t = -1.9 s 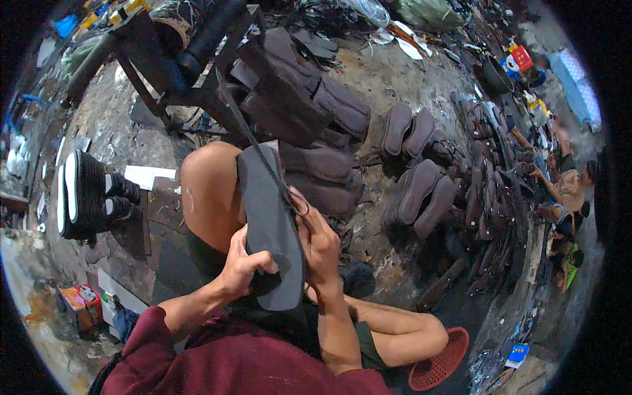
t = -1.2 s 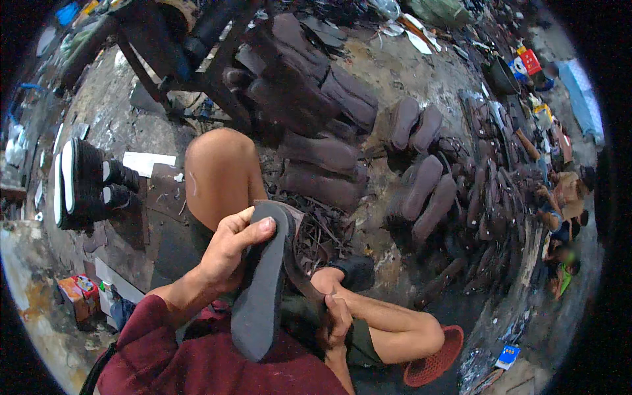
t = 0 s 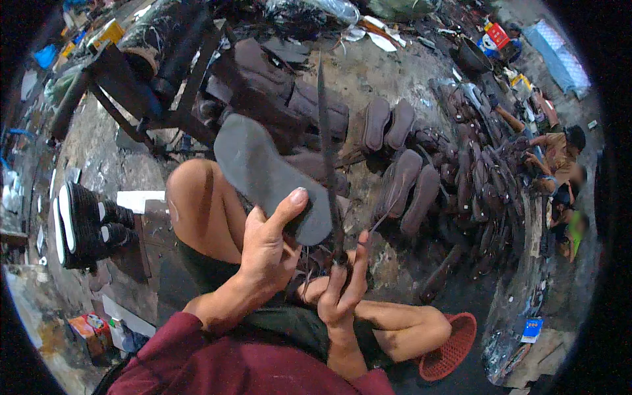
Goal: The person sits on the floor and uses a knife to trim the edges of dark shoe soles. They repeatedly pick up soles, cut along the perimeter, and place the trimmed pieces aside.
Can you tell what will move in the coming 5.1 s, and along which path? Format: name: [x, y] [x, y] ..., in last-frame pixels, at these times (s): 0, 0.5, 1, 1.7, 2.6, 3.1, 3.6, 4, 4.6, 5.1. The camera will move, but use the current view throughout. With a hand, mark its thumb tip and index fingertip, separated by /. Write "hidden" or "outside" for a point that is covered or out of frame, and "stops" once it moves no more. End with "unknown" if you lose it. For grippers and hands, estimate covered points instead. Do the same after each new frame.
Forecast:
long curved knife: [330, 183] [272, 221] [388, 210] [446, 221] [416, 186] [309, 288] [267, 253] [245, 245] [328, 258] [287, 221]
dark shoe sole: [272, 180] [255, 204] [331, 182] [427, 199] stops
dark shoe sole: [308, 164] [308, 164] [308, 164] [308, 164] [317, 141] [255, 286] [267, 307] [277, 308] [255, 186] [250, 208]
left hand: [295, 193]/[304, 190] [274, 243]/[277, 226] [332, 230]/[306, 186] [400, 211]/[387, 191] [297, 127]/[290, 116] [254, 226]/[268, 230] [274, 276]/[277, 265] [291, 274]/[293, 261] [268, 206]/[274, 202] [275, 260]/[271, 239]
right hand: [340, 266]/[357, 238] [319, 284]/[318, 258] [326, 254]/[338, 239] [426, 225]/[430, 224] [402, 224]/[409, 210] [344, 323]/[340, 308] [343, 296]/[337, 274] [334, 283]/[326, 253] [348, 304]/[349, 287] [322, 269]/[317, 248]

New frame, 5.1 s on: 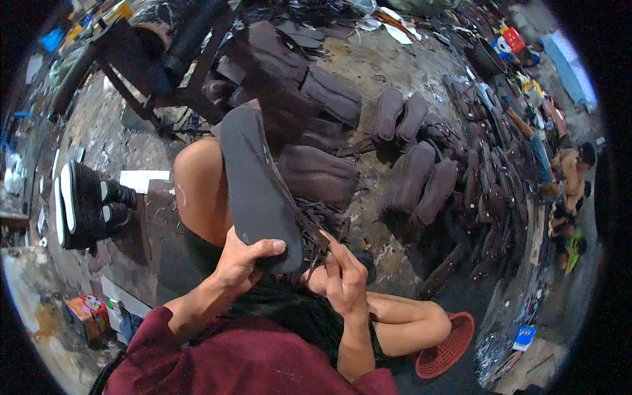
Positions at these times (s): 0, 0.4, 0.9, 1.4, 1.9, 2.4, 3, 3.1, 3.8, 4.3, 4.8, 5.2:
long curved knife: [294, 205] [249, 149] [256, 150] [307, 267] [274, 253] [385, 147] [319, 244] [314, 246] [299, 239] [256, 115] [381, 186] [364, 168]
dark shoe sole: [258, 190] [244, 195] [251, 249] [252, 279] [270, 318] [304, 134] [269, 163] [264, 169] [244, 180] [251, 191] [284, 161] [350, 157]
left hand: [281, 245]/[277, 222] [275, 259]/[270, 226] [257, 218]/[266, 202] [273, 235]/[280, 238] [318, 301]/[321, 274] [305, 196]/[319, 173] [292, 191]/[288, 180] [285, 205]/[281, 188] [260, 216]/[265, 206] [271, 238]/[271, 216] [260, 178]/[308, 166] [290, 178]/[314, 178]
right hand: [328, 256]/[323, 234] [287, 208]/[283, 189] [303, 223]/[296, 196] [335, 301]/[333, 286] [366, 281]/[359, 242] [383, 224]/[380, 202] [339, 293]/[342, 276] [340, 290]/[339, 272] [320, 275]/[318, 257] [296, 165]/[293, 143] [327, 236]/[341, 219] [333, 205]/[359, 196]

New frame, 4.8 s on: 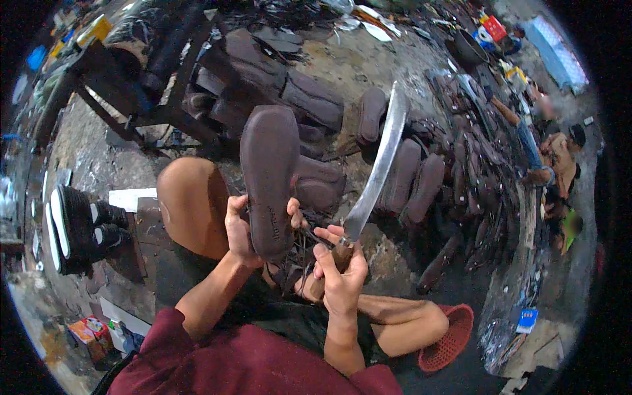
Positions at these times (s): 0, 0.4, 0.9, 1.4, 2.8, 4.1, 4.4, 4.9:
long curved knife: [369, 193] [351, 174] [360, 170] [366, 167] [384, 219] [259, 151] [252, 128] [232, 89]
dark shoe sole: [270, 180] [347, 169] [406, 164] [408, 172] stops
dark shoe sole: [318, 196] [318, 196] [318, 196] [316, 195] [282, 192] [234, 197] [230, 189] [236, 209]
dark shoe sole: [319, 172] [319, 172] [319, 172] [323, 169] [326, 178] [292, 177] [291, 173] [298, 159]
left hand: [247, 194]/[295, 178] [277, 190]/[302, 188] [279, 196]/[290, 195] [279, 197]/[277, 188] [285, 202]/[281, 192] [249, 207]/[249, 201] [247, 207]/[249, 202] [243, 233]/[246, 219]
right hand: [318, 246]/[332, 228] [323, 214]/[348, 202] [373, 185]/[386, 185] [330, 195]/[338, 198] [350, 286]/[352, 268] [263, 231]/[267, 215] [271, 224]/[275, 210] [261, 129]/[257, 116]

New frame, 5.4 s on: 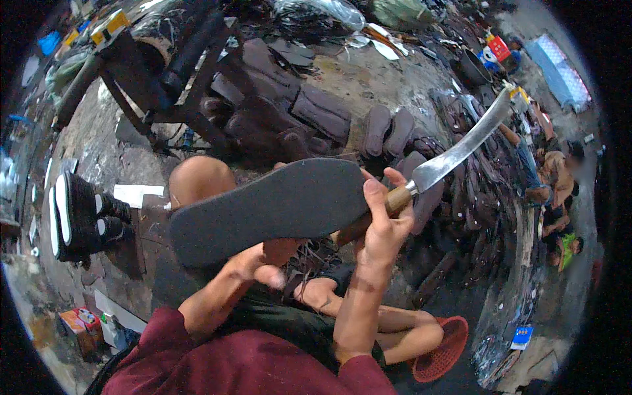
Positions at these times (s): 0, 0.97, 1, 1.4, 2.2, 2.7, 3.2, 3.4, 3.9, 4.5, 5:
long curved knife: [436, 168] [303, 281] [303, 282] [301, 233] [355, 200] [324, 256] [284, 221] [250, 189] [248, 171] [296, 265] [329, 248]
dark shoe sole: [269, 209] [268, 261] [270, 265] [279, 296] [287, 252] [273, 195] [253, 214] [247, 216] [266, 260] [268, 297] [298, 305]
left hand: [295, 255]/[307, 221] [274, 206]/[281, 205] [275, 209]/[282, 207] [296, 260]/[294, 250] [270, 249]/[304, 233] [281, 193]/[281, 190] [272, 238]/[261, 218] [265, 249]/[255, 220] [248, 228]/[253, 211] [290, 268]/[290, 260] [308, 273]/[324, 267]
right hand: [371, 182]/[386, 170] [330, 321]/[328, 305] [329, 321]/[328, 306] [338, 293]/[333, 271] [373, 257]/[368, 227] [341, 310]/[344, 289] [314, 264]/[307, 238] [290, 234]/[281, 210] [292, 237]/[286, 211] [335, 306]/[335, 285] [351, 288]/[349, 244]

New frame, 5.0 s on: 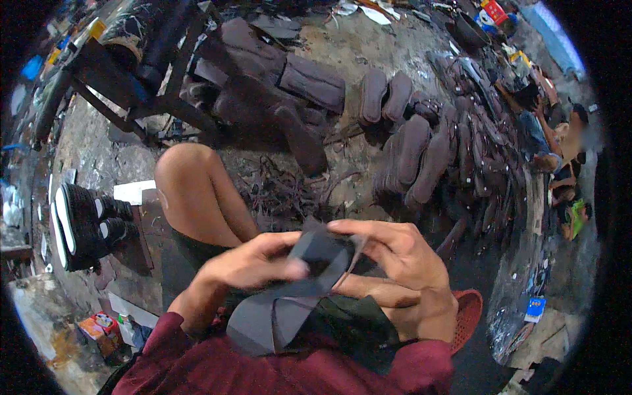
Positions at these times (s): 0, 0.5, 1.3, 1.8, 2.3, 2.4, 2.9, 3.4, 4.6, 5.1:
long curved knife: [318, 225] [314, 190] [305, 191] [363, 171] [404, 178] [388, 176] [485, 203] [363, 129] [317, 245] [310, 155]
dark shoe sole: [291, 291] [249, 143] [236, 170] [308, 153] [347, 171] [333, 187] [454, 188] [429, 167] stops
dark shoe sole: [300, 139] [300, 139] [300, 139] [300, 139] [300, 139] [300, 139] [300, 139] [300, 139] [255, 190] [294, 217]
left hand: [299, 255]/[319, 245] [272, 156]/[275, 152] [239, 197]/[252, 184] [310, 202]/[288, 156] [286, 171]/[287, 156] [267, 169]/[269, 148] [251, 156]/[249, 135] [261, 166]/[252, 145] [253, 189]/[258, 177] [293, 220]/[295, 207]
right hand: [347, 268]/[340, 219] [326, 256]/[337, 232] [311, 223]/[310, 199] [336, 229]/[341, 209] [350, 227]/[368, 200] [341, 249]/[356, 216] [446, 217]/[453, 208] [341, 160]/[344, 158] [358, 291]/[352, 278] [321, 219]/[326, 194]

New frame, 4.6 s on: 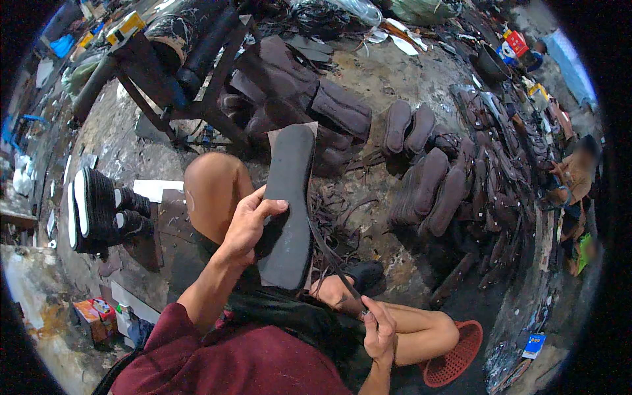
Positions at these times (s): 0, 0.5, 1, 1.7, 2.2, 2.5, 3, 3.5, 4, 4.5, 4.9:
long curved knife: [334, 265] [339, 179] [316, 243] [296, 247] [393, 175] [356, 192] [332, 262] [265, 203] [285, 186] [245, 171] [327, 273]
dark shoe sole: [286, 205] [322, 236] [277, 271] [317, 273] [309, 221] [295, 181] [284, 194] [258, 208] [261, 209] [244, 246] [284, 254]
left hand: [284, 205]/[290, 194] [318, 238]/[320, 226] [293, 221]/[304, 216] [323, 291]/[330, 269] [297, 235]/[331, 212] [315, 180]/[321, 185] [288, 207]/[305, 211] [279, 238]/[271, 221] [288, 247]/[280, 225] [254, 204]/[257, 197] [294, 231]/[298, 224]
right hand: [367, 312]/[364, 299] [342, 240]/[349, 218] [338, 283]/[345, 266] [365, 290]/[360, 264] [380, 258]/[386, 234] [355, 261]/[356, 235] [358, 297]/[358, 278] [304, 259]/[298, 227] [319, 244]/[315, 220] [305, 231]/[296, 206] [352, 314]/[351, 291]

